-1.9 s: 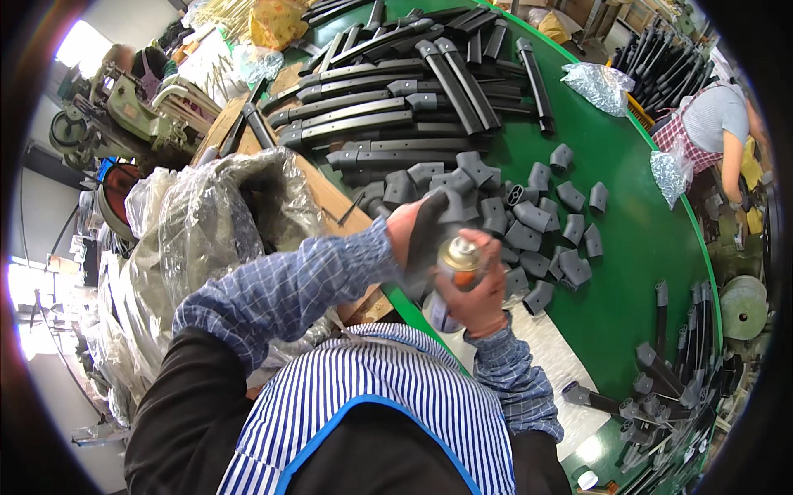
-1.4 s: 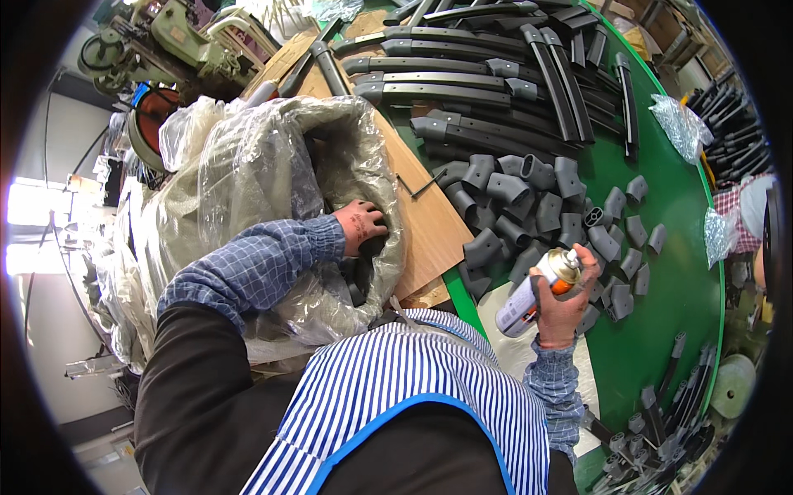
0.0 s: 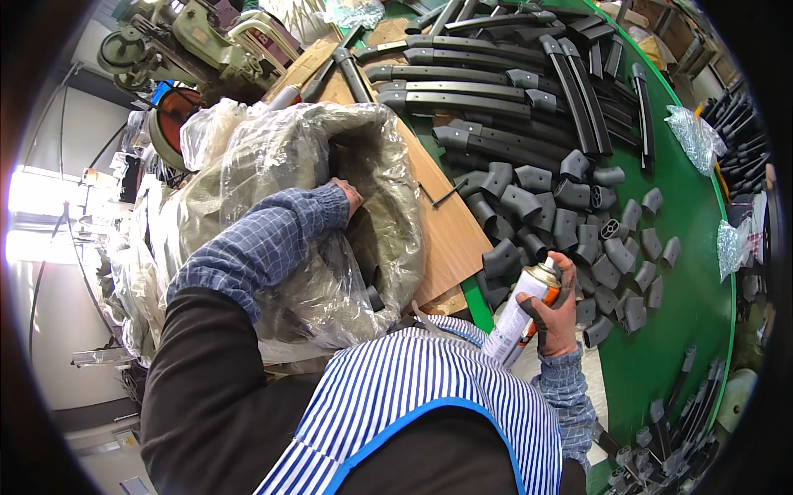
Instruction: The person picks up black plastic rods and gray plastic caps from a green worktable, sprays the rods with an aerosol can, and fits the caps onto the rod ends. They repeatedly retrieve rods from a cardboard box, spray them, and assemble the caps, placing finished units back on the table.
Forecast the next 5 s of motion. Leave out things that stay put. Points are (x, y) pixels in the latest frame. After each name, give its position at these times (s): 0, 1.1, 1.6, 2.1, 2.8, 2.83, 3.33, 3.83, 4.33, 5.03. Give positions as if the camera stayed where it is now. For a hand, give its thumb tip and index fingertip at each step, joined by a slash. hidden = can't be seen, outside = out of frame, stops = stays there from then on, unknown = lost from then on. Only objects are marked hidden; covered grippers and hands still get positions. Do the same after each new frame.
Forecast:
aerosol spray can: (522, 312) (567, 296) (517, 305) (569, 316) (542, 310) (543, 312) (514, 303) (572, 323) (507, 288) (553, 296)
left hand: (340, 227)/(354, 201) (378, 234)/(405, 221) (489, 211)/(495, 205) (419, 130)/(420, 122) (345, 150)/(350, 132) (350, 154)/(355, 135) (483, 248)/(508, 219) (368, 172)/(373, 156) (455, 230)/(478, 199) (341, 188)/(351, 171)
right hand: (524, 295)/(550, 255) (567, 277)/(604, 253) (500, 306)/(533, 272) (569, 297)/(609, 278) (533, 303)/(567, 271) (533, 305)/(567, 273) (496, 304)/(529, 266) (574, 303)/(612, 285) (493, 290)/(521, 251) (551, 284)/(588, 256)

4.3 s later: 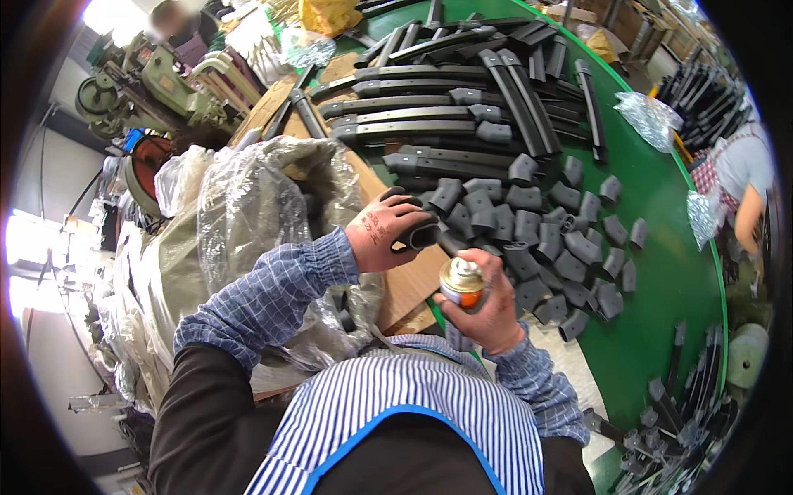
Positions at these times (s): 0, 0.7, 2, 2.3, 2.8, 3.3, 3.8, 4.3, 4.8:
aerosol spray can: (461, 295) (513, 296) (572, 430) (571, 430) (587, 428) (564, 482) outside hidden hidden
left hand: (408, 249)/(426, 217) (306, 223)/(314, 206) (455, 199)/(438, 165) (474, 205)/(454, 182) (516, 280)/(522, 238) (498, 334)/(519, 313) (436, 247)/(415, 222) (482, 264)/(466, 234) (489, 156)/(491, 131)
right hand: (448, 299)/(468, 258) (509, 286)/(542, 252) (577, 419)/(621, 413) (579, 423)/(614, 416) (595, 423)/(631, 422) (574, 487)/outside outside (655, 458)/(663, 470) (507, 183)/(519, 163)

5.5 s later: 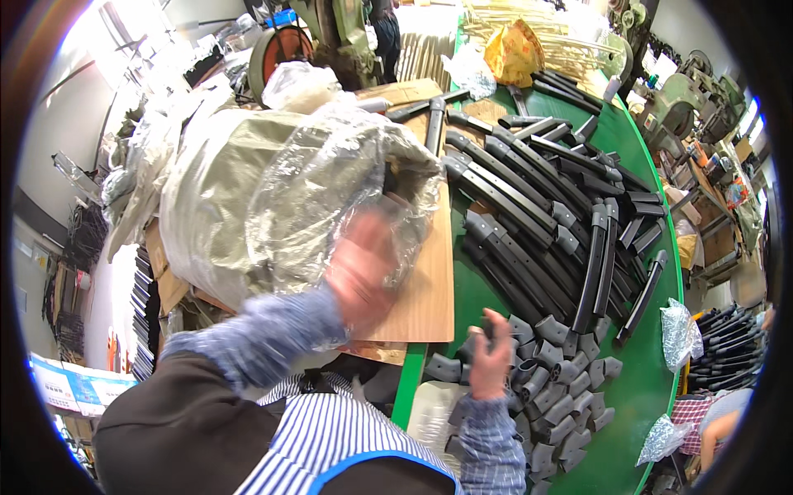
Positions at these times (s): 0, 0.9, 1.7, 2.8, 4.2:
woven sack with plastic liner: (291, 204) (298, 210) (295, 215) (277, 181) (204, 213)
left hand: (405, 287)/(404, 237) (373, 211)/(385, 207) (344, 129)/(350, 129) (368, 268)/(384, 249) (255, 325)/(253, 304)
right hand: (477, 331)/(488, 315) (392, 180)/(394, 170) (312, 252)/(311, 230) (422, 180)/(434, 163) (269, 245)/(283, 224)

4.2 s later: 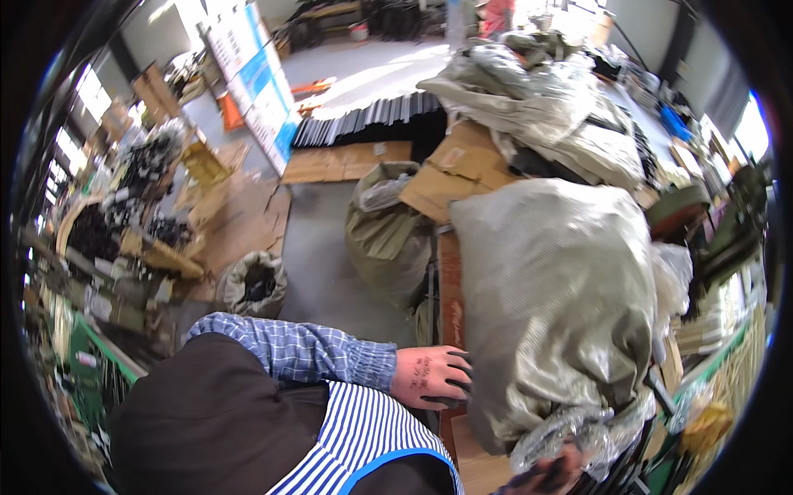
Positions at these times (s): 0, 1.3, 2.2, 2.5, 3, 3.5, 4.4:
bundle of black rods: hidden hidden (344, 120) (342, 123) (335, 127) (332, 129) (324, 139)
left hand: (440, 410)/(463, 400) (263, 149)/(266, 148) (328, 129)/(326, 136) (336, 128)/(328, 134) (338, 127)/(329, 131) (331, 132)/(331, 135) (314, 152)/(318, 156)
right hand: (544, 466)/(561, 449) (294, 127)/(299, 127) (351, 123)/(361, 126) (355, 126)/(369, 125) (337, 130)/(353, 131) (333, 130)/(349, 135) (322, 139)/(332, 144)

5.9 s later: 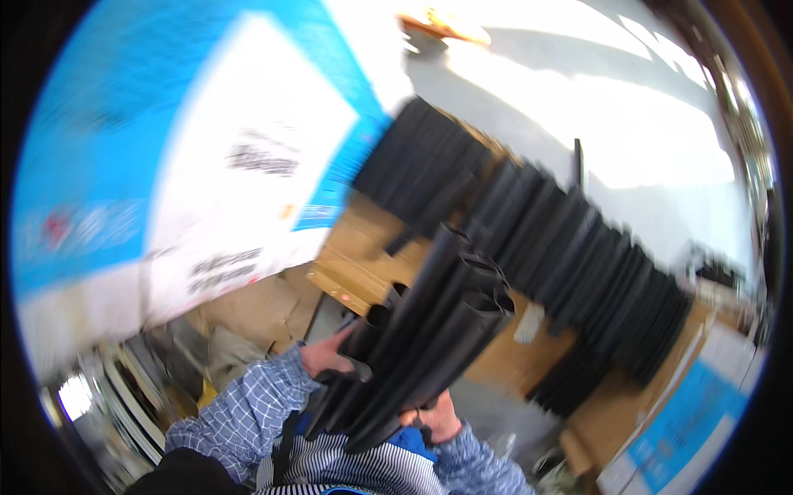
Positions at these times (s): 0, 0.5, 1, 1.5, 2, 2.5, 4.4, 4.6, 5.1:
bundle of black rods: (415, 340) outside outside outside outside outside outside stops
left hand: (364, 378)/(382, 326) outside outside outside outside outside outside outside outside
right hand: (393, 422)/(408, 372) outside unknown

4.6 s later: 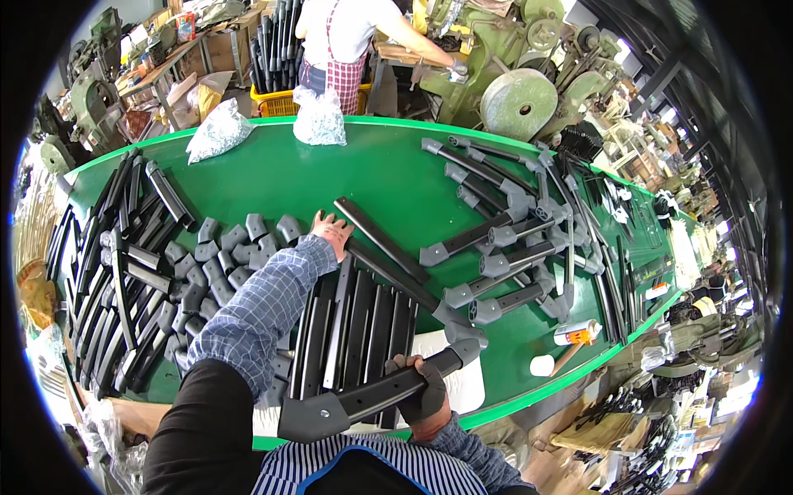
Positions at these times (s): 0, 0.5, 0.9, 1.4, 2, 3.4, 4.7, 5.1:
angled rod assembly with gray joints: (409, 380) (403, 195) (432, 179) (428, 171) (428, 171) hidden hidden hidden
single black rod: (382, 240) (382, 240) (381, 241) (377, 248) (320, 356) (156, 429) (184, 437) (191, 448)
white can lid: (541, 366) (541, 366) (541, 366) (533, 364) (524, 362) hidden hidden hidden
gray plastic cap: hidden hidden hidden hidden hidden (272, 295) (216, 362) (197, 357)
left hand: (342, 249)/(352, 223) (332, 221)/(317, 193) (375, 274)/(391, 250) (369, 273)/(377, 250) (295, 333)/(301, 331) (144, 388)/(151, 378) (129, 368)/(160, 364) (147, 380)/(165, 368)
right hand: (421, 364)/(415, 363) (395, 191)/(393, 190) (426, 172)/(427, 169) (533, 244)/(544, 234) (514, 366)/(531, 350) (280, 304)/(274, 284) (193, 347)/(193, 326) (188, 350)/(175, 321)

